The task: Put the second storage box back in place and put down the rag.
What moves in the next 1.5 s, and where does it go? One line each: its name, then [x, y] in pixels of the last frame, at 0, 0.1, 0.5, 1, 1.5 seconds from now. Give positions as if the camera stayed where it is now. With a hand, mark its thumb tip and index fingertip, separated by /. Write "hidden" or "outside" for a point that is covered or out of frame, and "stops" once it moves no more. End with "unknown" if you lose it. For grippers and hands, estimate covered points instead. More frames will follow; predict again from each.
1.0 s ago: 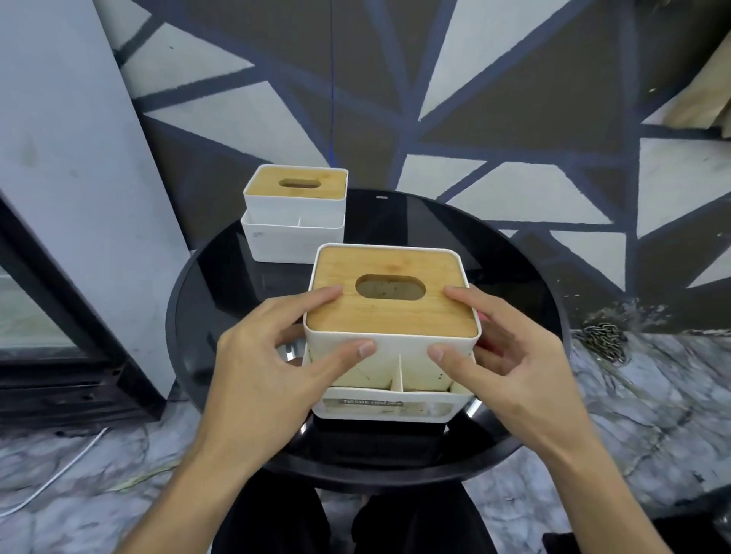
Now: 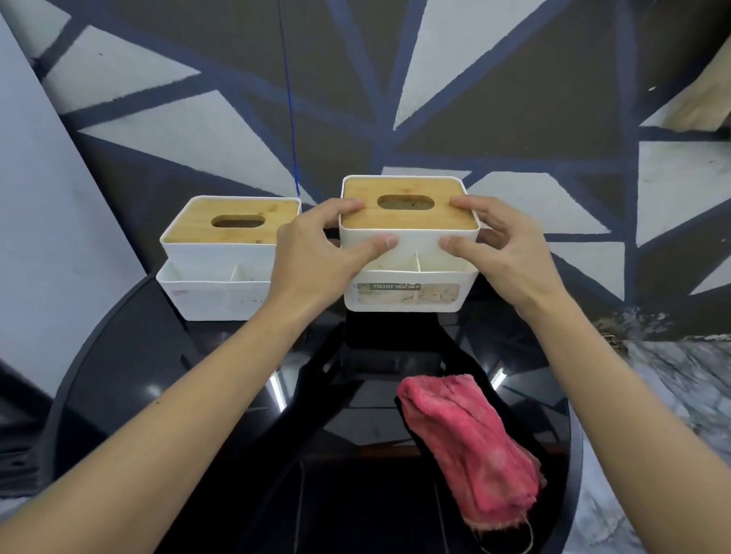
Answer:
white labeled storage box with wooden lid: [408, 242] [406, 245] [416, 253] stops
left hand: [393, 232]/[365, 199] [393, 235]/[365, 203] [403, 244]/[375, 214] [404, 247]/[379, 217] [398, 256]/[366, 205]
right hand: [444, 238]/[452, 199] [442, 240]/[448, 203] [448, 248]/[452, 216] stops

